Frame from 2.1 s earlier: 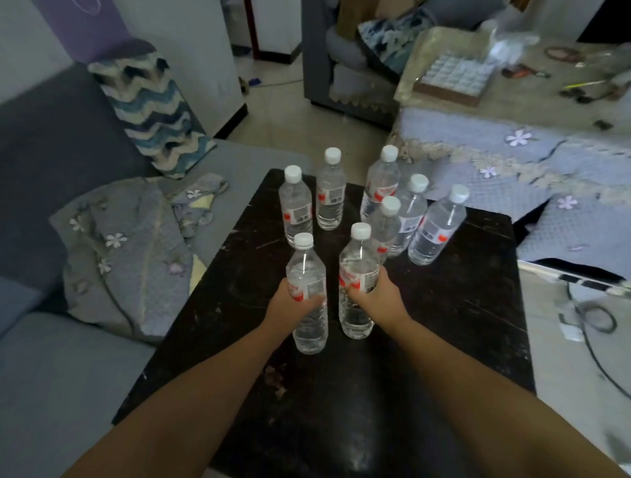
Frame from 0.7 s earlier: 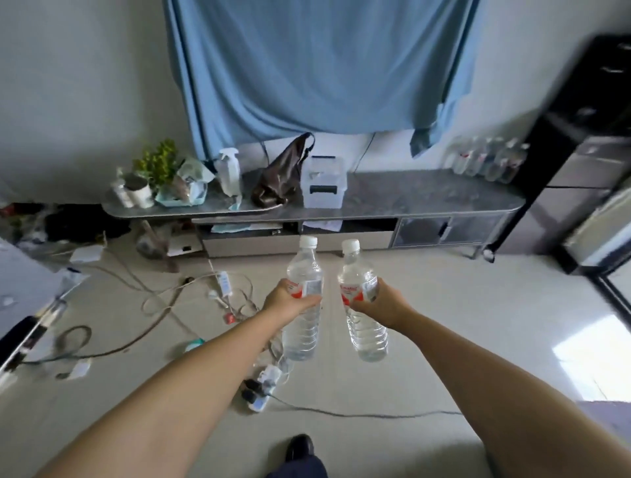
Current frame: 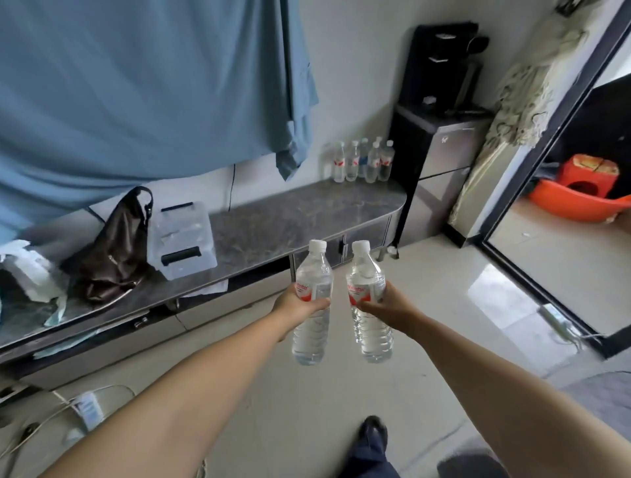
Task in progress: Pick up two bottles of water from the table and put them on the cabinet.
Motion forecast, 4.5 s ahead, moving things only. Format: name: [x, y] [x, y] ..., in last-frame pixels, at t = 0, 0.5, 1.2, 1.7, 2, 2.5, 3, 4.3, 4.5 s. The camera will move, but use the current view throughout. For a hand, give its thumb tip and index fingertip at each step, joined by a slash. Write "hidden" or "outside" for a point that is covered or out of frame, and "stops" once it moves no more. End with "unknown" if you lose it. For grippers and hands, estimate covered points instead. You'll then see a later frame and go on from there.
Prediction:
clear water bottle with red label: [313, 303] [366, 205] [357, 152] [352, 152] [349, 158] [351, 159] [353, 152] hidden hidden
clear water bottle with red label: [369, 302] [414, 202] [388, 149] [366, 151] [362, 155] [364, 159] [364, 148] hidden hidden
left hand: [332, 299]/[319, 292] [379, 207]/[369, 205] [366, 155]/[356, 156] [360, 161]/[353, 157] [357, 164]/[350, 163] [357, 165]/[348, 165] [343, 161]/[329, 161] [326, 389]/[313, 430] outside
right hand: [354, 306]/[357, 296] [399, 208]/[403, 205] [380, 158]/[389, 159] [362, 163]/[368, 163] [358, 167]/[363, 164] [360, 170]/[367, 170] [351, 162]/[350, 162] [293, 332]/[272, 343] [238, 402]/[200, 427]

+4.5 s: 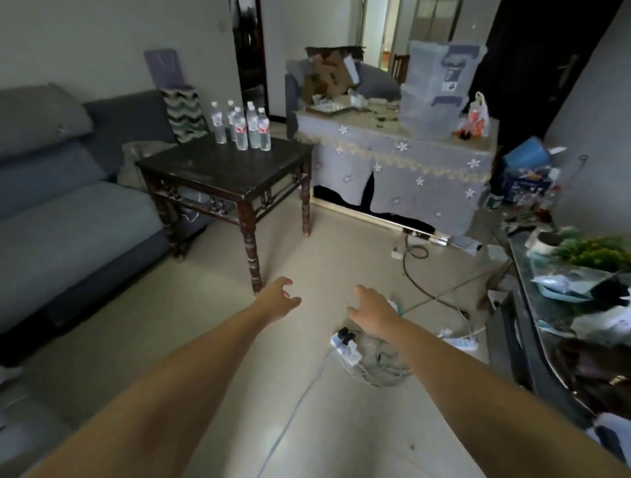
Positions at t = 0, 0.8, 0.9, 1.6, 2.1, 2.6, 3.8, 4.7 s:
clear water bottle with red label: [240, 129] [240, 129] [240, 129] [240, 129] [240, 129] [240, 130] [267, 155] [289, 277]
clear water bottle with red label: [264, 129] [264, 129] [264, 129] [264, 129] [264, 129] [264, 129] [277, 164] [247, 306]
left hand: [298, 298]/[290, 283] [213, 183]/[209, 179] [206, 170]/[203, 168] [218, 134]/[213, 134] [238, 135]/[229, 133] [245, 135]/[238, 132] [268, 161]/[270, 161] [276, 283]/[293, 291]
right hand: [349, 307]/[354, 290] [251, 183]/[256, 177] [245, 173]/[250, 169] [246, 134]/[249, 131] [254, 136]/[266, 135] [255, 132]/[270, 132] [270, 163]/[280, 165] [250, 297]/[256, 306]

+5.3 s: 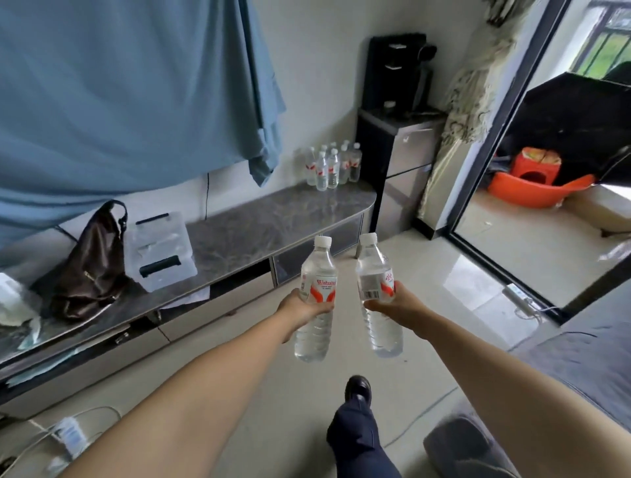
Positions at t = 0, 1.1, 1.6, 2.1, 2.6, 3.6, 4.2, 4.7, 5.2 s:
clear water bottle with red label: [317, 299] [359, 146] [351, 163] [354, 171] [355, 157] hidden hidden hidden hidden
clear water bottle with red label: [378, 296] [388, 150] [369, 160] [366, 169] [366, 162] hidden hidden hidden hidden
left hand: [336, 303]/[324, 297] [368, 149]/[361, 152] [358, 168]/[348, 171] [360, 176]/[349, 173] [359, 163]/[347, 163] [306, 133]/[294, 136] [312, 203]/[299, 216] [290, 321]/[279, 353] outside
right hand: [364, 306]/[369, 290] [381, 155]/[384, 154] [364, 166]/[372, 165] [359, 173]/[367, 172] [364, 167]/[373, 167] [313, 128]/[306, 130] [306, 189]/[296, 197] [254, 293]/[236, 313] outside

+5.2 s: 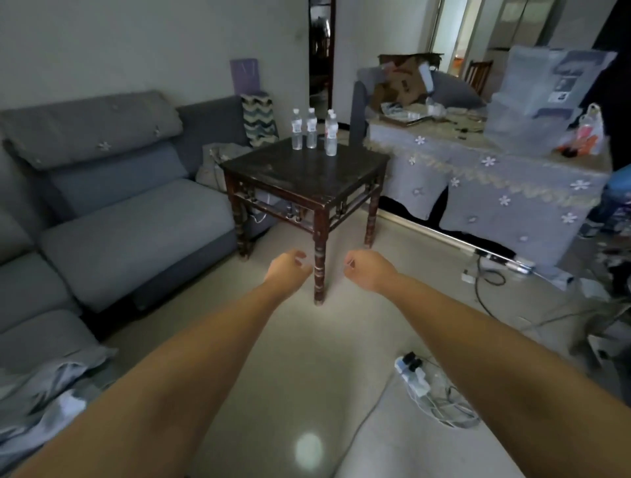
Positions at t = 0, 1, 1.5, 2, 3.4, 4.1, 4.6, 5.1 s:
clear water bottle with red label: [297, 130] [297, 130] [297, 130] [297, 130] [301, 131] [315, 142] [341, 179] [403, 222]
clear water bottle with red label: [312, 128] [312, 128] [312, 128] [312, 128] [312, 128] [324, 143] [334, 184] [377, 234]
left hand: [311, 264]/[305, 257] [275, 160]/[273, 160] [266, 139]/[265, 140] [279, 135]/[278, 136] [305, 135]/[300, 134] [316, 146]/[320, 145] [338, 182]/[348, 183] [397, 226]/[413, 229]
right hand: [347, 267]/[346, 268] [302, 158]/[301, 161] [286, 141]/[286, 143] [295, 139]/[296, 141] [306, 132]/[316, 133] [317, 145]/[330, 148] [330, 184]/[346, 191] [378, 237]/[384, 238]

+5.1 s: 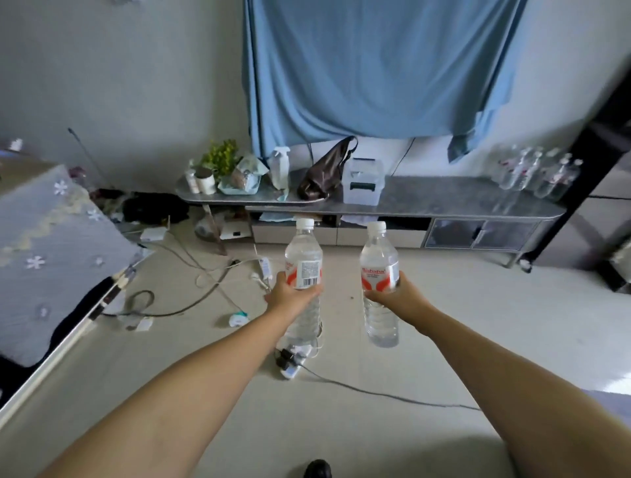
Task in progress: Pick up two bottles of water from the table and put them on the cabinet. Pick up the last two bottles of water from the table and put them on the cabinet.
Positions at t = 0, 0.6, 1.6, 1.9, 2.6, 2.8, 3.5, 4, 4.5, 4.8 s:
clear water bottle with red label: [303, 282] [446, 211] [545, 151] [548, 150] [528, 168] [523, 174] [529, 167] stops
clear water bottle with red label: [380, 285] [510, 216] [595, 153] [591, 153] [547, 172] [540, 175] [542, 168] stops
left hand: [322, 283]/[301, 274] [463, 214]/[444, 212] [557, 154]/[545, 156] [559, 153]/[548, 154] [536, 174]/[531, 168] [532, 176]/[520, 175] [534, 170]/[526, 164] [556, 113]/[548, 112] [559, 94]/[554, 94] [543, 101]/[535, 101]
right hand: [364, 295]/[369, 283] [492, 223]/[496, 218] [580, 158]/[584, 160] [578, 156]/[585, 160] [539, 175]/[546, 176] [531, 178]/[539, 179] [540, 168]/[548, 171] [570, 122]/[568, 121] [573, 101]/[569, 100] [555, 103]/[548, 103]

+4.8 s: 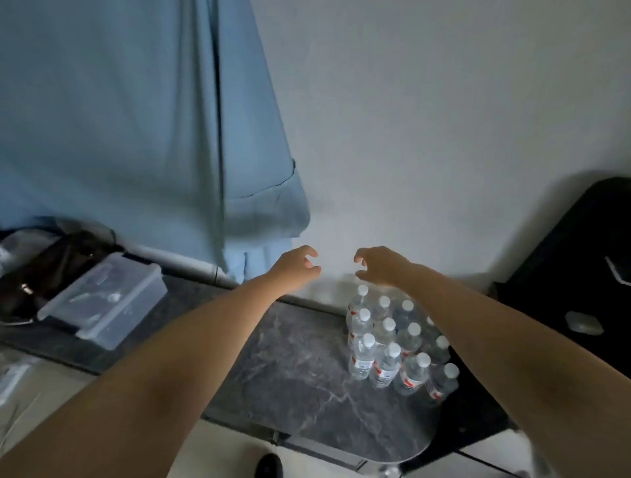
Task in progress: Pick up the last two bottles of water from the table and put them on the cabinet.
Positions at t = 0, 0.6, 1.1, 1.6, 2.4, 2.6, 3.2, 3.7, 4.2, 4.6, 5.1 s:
left hand: [319, 267]/[317, 256] outside unknown
right hand: [358, 271]/[356, 260] [75, 385]/[73, 371] outside unknown

